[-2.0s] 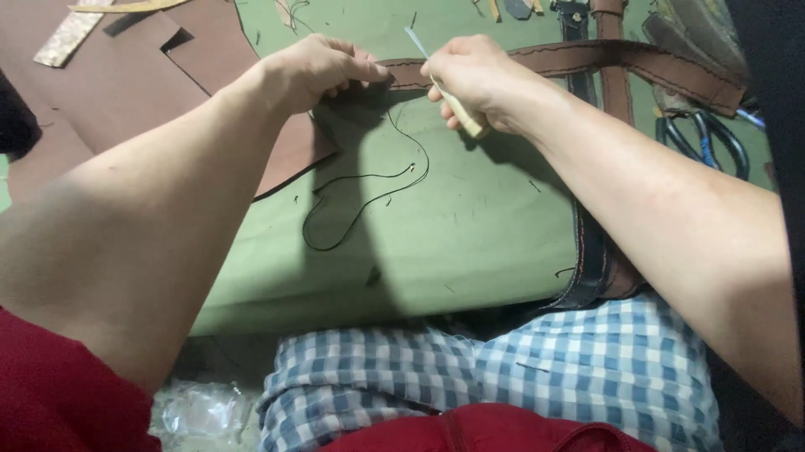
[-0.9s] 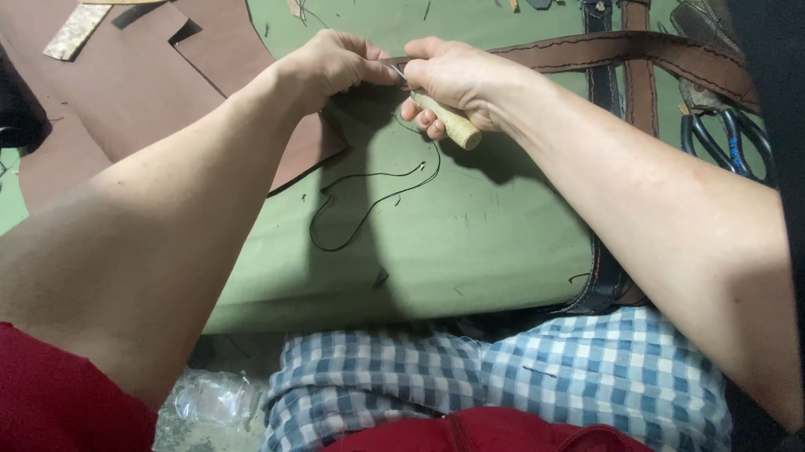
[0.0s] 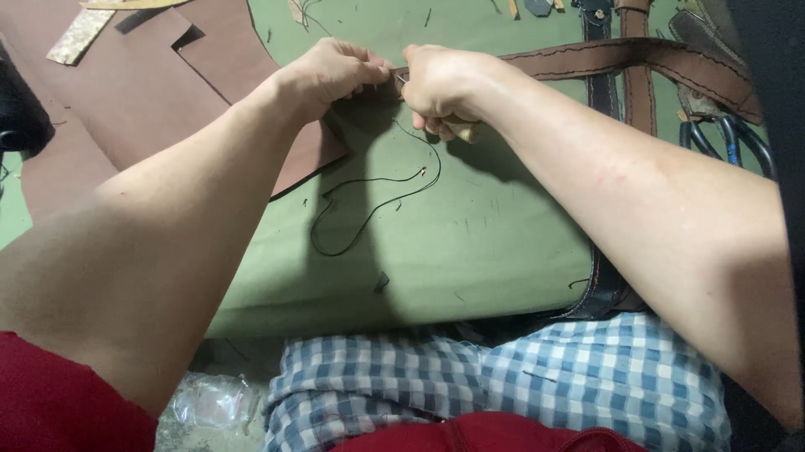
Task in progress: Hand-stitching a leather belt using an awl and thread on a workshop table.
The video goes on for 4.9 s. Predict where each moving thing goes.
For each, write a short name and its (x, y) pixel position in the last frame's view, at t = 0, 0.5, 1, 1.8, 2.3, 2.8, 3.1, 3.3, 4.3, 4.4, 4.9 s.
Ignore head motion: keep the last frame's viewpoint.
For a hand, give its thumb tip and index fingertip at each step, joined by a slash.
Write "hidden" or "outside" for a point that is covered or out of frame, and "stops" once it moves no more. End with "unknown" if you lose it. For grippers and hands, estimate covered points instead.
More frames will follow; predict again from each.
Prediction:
wooden-handled awl: (450, 122) (452, 111) (453, 121) (444, 140) (441, 145) (429, 139) (422, 139) (424, 139) (432, 145) (435, 142) (424, 130)
stitched brown leather belt: (553, 62) (573, 56) (566, 59) (555, 87) (557, 95) (565, 90) (553, 88) (551, 88) (554, 85) (555, 84) (553, 74)
right hand: (440, 97)/(414, 66) (421, 86)/(401, 72) (421, 90)/(394, 74) (421, 85)/(405, 72) (417, 86)/(406, 81) (411, 101)/(420, 55) (397, 104)/(415, 63) (396, 83)/(412, 64) (414, 92)/(406, 69) (414, 93)/(406, 70) (406, 84)/(398, 78)

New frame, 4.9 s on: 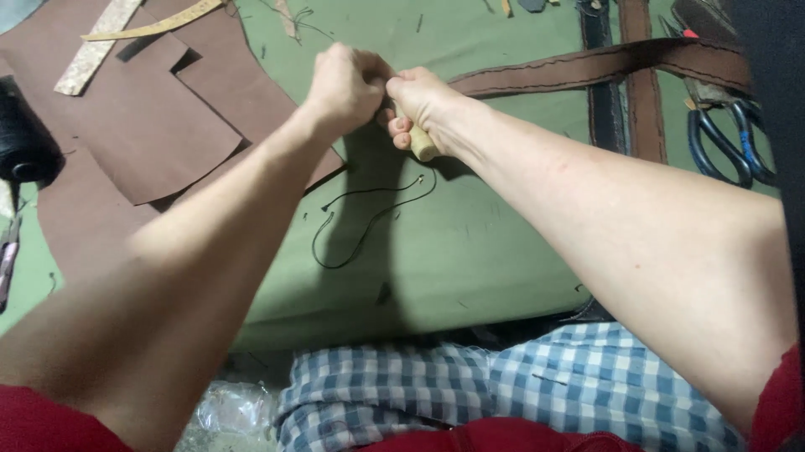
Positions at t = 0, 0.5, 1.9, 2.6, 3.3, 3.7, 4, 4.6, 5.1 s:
wooden-handled awl: (419, 139) (410, 149) (408, 157) (410, 165) (410, 167) (412, 168) (412, 168) (412, 171) (408, 164)
black stitching thread: (312, 28) (312, 28) (333, 49) (366, 81) (361, 75) (373, 76) (373, 78) (358, 77) (359, 102)
left hand: (370, 80)/(394, 82) (364, 94)/(367, 83) (282, 101)/(285, 97) (355, 89)/(363, 93) (355, 64)/(345, 69) (373, 67)/(368, 70) (370, 78)/(368, 78) (339, 70)/(339, 72) (375, 95)/(362, 100)
right hand: (398, 95)/(389, 90) (383, 97)/(389, 76) (390, 106)/(385, 83) (390, 116)/(395, 74) (388, 118)/(381, 92) (389, 118)/(380, 92) (391, 119)/(380, 92) (388, 118)/(380, 93) (381, 109)/(402, 63)

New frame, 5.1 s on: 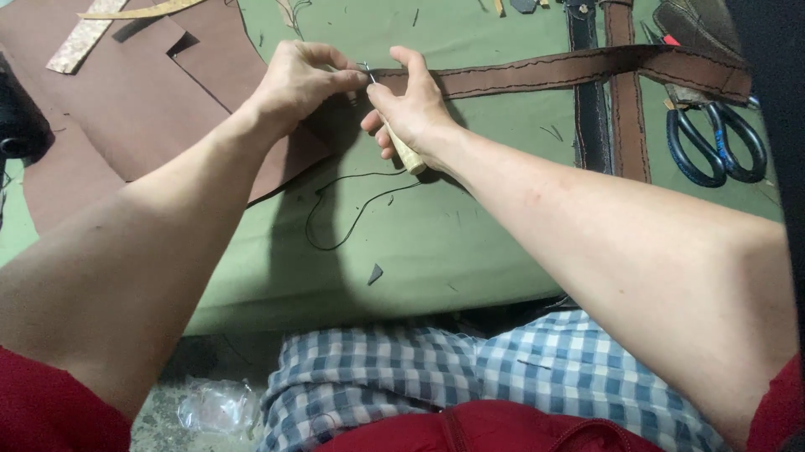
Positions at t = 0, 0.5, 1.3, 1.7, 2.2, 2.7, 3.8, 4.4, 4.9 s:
wooden-handled awl: (401, 147) (400, 156) (400, 106) (411, 87) (404, 140) (402, 130) (400, 126) (407, 128) (451, 97)
black stitching thread: (358, 65) (273, 25) stops
left hand: (371, 79)/(358, 83) (362, 77)/(355, 83) (352, 76)/(355, 84) (356, 72)/(357, 76) (363, 79)/(362, 82) (360, 77)/(358, 77) (352, 74)/(351, 84) stops
right hand: (376, 90)/(397, 49) (375, 88)/(387, 76) (365, 76)/(371, 76) (382, 68)/(383, 61) (379, 91)/(365, 76) (375, 92)/(369, 69) (366, 88)/(363, 73) (364, 96)/(360, 89) (464, 105)/(435, 93)

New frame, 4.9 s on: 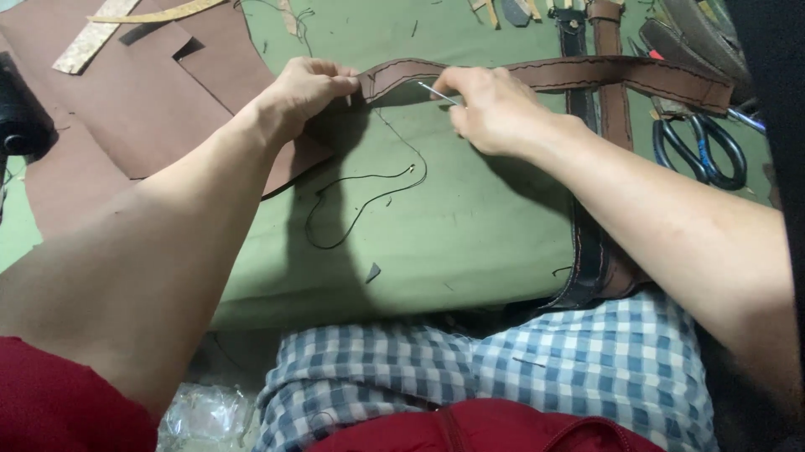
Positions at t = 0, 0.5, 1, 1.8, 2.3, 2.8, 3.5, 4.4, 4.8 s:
wooden-handled awl: (453, 102) hidden hidden hidden hidden (493, 125) stops
stitched brown leather belt: (531, 75) (528, 74) (520, 68) (520, 65) (521, 63) (561, 52) (559, 56) (561, 55) (377, 90)
left hand: (357, 83)/(357, 86) (360, 81)/(360, 86) (358, 82)/(360, 86) (357, 80)/(359, 85) (367, 82)/(361, 84) (364, 82)/(359, 84) (358, 82)/(361, 84) (356, 80)/(361, 83) (355, 80)/(352, 64)
right hand: (466, 109)/(437, 98) (379, 74)/(384, 76) (388, 72)/(379, 79) (369, 92)/(374, 73) (366, 81)/(386, 77) (384, 84)/(387, 80) (372, 88)/(384, 81) (367, 90)/(379, 82) (369, 84)/(376, 77)

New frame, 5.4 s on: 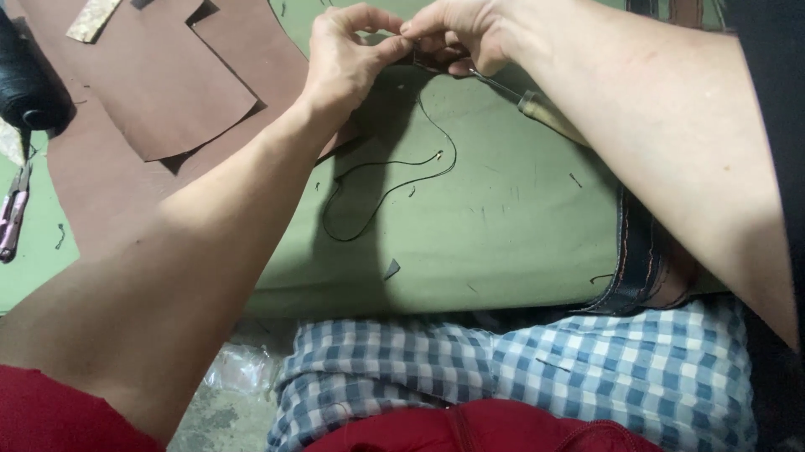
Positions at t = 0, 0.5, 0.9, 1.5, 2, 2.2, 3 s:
stitched brown leather belt: (428, 60) (419, 65) (422, 63) (407, 64) (621, 26) (624, 24) (605, 26)
black stitching thread: (413, 45) (399, 44) (402, 46) (396, 40) (401, 38) (394, 38) (388, 36)
left hand: (415, 39)/(406, 32) (402, 43)/(398, 38) (410, 40)/(400, 44) (382, 39)/(383, 41) (402, 35)/(389, 45) (393, 32)/(386, 45) (379, 39)/(382, 46)
right hand: (403, 37)/(416, 36) (395, 43)/(411, 44) (395, 43)/(409, 38) (398, 52)/(394, 40) (402, 58)/(396, 42) (400, 53)/(394, 38) (385, 43)/(395, 31)

